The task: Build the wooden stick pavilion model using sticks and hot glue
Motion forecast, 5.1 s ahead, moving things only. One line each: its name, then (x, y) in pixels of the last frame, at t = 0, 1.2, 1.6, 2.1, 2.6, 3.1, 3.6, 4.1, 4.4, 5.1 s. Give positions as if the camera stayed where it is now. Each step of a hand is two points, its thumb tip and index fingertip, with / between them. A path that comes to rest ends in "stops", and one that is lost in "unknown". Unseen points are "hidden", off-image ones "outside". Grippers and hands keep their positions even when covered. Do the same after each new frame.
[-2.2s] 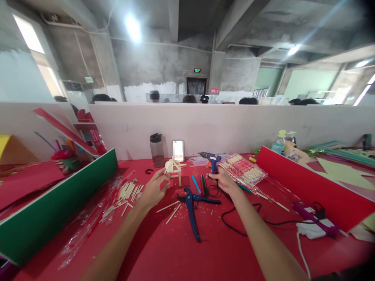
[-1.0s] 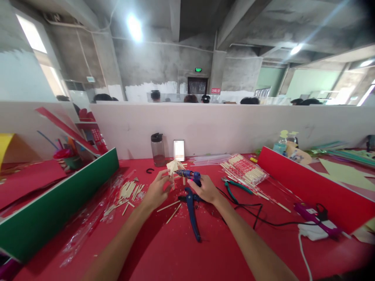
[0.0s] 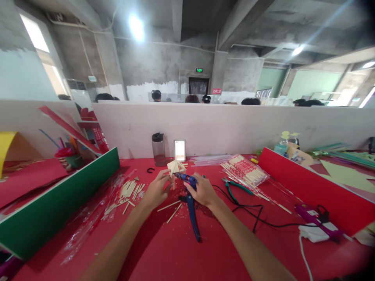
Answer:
blue hot glue gun: (189, 180) (189, 180) (188, 180) (190, 180) (191, 180) (208, 168) (222, 159) (219, 165) (210, 168) (208, 172)
right hand: (186, 184)/(190, 184) (187, 185)/(189, 184) (186, 185)/(189, 185) (188, 184)/(191, 183) (188, 185)/(191, 184) (210, 171)/(204, 178) (218, 169)/(220, 165) (216, 173)/(218, 171) (212, 175)/(215, 172) (212, 178)/(215, 173)

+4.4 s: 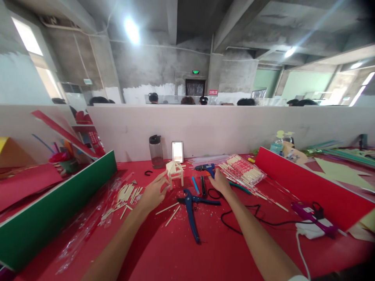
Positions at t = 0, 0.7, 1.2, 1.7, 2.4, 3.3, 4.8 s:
left hand: (166, 187)/(169, 188) (167, 186)/(169, 189) (165, 187)/(169, 186) (162, 179)/(164, 177) (164, 177)/(165, 176) stops
right hand: (210, 176)/(213, 172) (210, 179)/(213, 173) (180, 163)/(178, 157) (173, 165)/(172, 165) stops

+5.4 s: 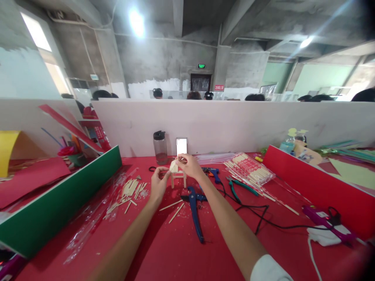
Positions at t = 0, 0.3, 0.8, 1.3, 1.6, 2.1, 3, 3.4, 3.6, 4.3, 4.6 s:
left hand: (169, 172)/(167, 171) (168, 172)/(167, 171) (167, 171)/(166, 171) (170, 173)/(166, 171) (171, 173)/(166, 171) (171, 174)/(168, 172) (170, 175)/(165, 174) (162, 178)/(163, 176) (168, 178)/(167, 168) (173, 181)/(171, 176) (171, 182)/(171, 179)

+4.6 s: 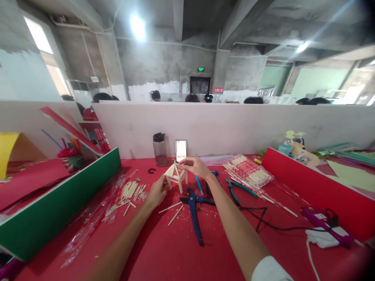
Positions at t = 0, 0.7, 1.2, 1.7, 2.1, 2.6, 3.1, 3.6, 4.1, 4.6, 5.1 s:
wooden stick pavilion model: (175, 175) (175, 169) (176, 168) (180, 166) (178, 171) stops
left hand: (170, 184)/(171, 181) (171, 182)/(169, 170) (173, 183)/(173, 176) (175, 185)/(176, 183) (172, 186)/(172, 186) (169, 185)/(169, 187) (172, 186)/(172, 187) stops
right hand: (182, 167)/(178, 165) (181, 163)/(177, 160) (187, 157)/(185, 158) (192, 155)/(190, 155) (182, 160)/(179, 157) (180, 169)/(177, 166) (176, 167)/(177, 168) (174, 168)/(177, 169) (173, 169)/(177, 167) (171, 169)/(176, 167) (177, 165)/(179, 165)

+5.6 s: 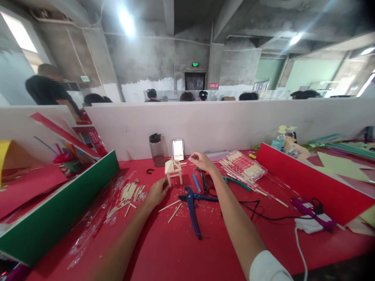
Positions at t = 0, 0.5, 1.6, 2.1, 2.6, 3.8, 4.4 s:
dark blue cutting shears: (191, 201) (191, 201) (191, 201) (191, 201) (191, 201) (190, 199) (196, 192)
thin wooden stick: (169, 205) (173, 204) (168, 200) (169, 201) (168, 199) (177, 188) (174, 183)
left hand: (170, 185)/(170, 185) (168, 207)/(166, 207) (159, 205)/(162, 205) (157, 206)/(162, 206) (158, 205)/(161, 205) (176, 193)/(175, 195) (178, 185)/(175, 188)
right hand: (190, 159)/(191, 160) (193, 157)/(193, 159) (189, 161)/(183, 150) (187, 161)/(182, 151) (193, 156)/(191, 153) (191, 196)/(198, 189) (192, 193)/(192, 187)

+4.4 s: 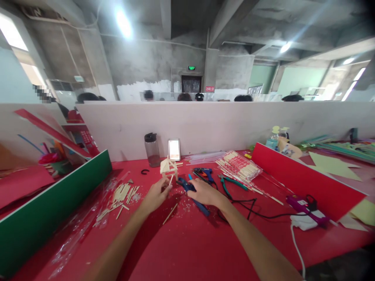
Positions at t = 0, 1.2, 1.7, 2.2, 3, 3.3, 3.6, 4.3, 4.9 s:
dark blue cutting shears: (192, 192) (184, 186) (184, 185) stops
left hand: (173, 185)/(171, 188) (175, 183)/(173, 184) (175, 183)/(176, 183) (175, 183)/(173, 185) (177, 184)/(174, 183) stops
right hand: (188, 193)/(188, 187) (183, 185)/(175, 177) (184, 183)/(177, 175) (178, 191)/(176, 185) (179, 186)/(177, 184) stops

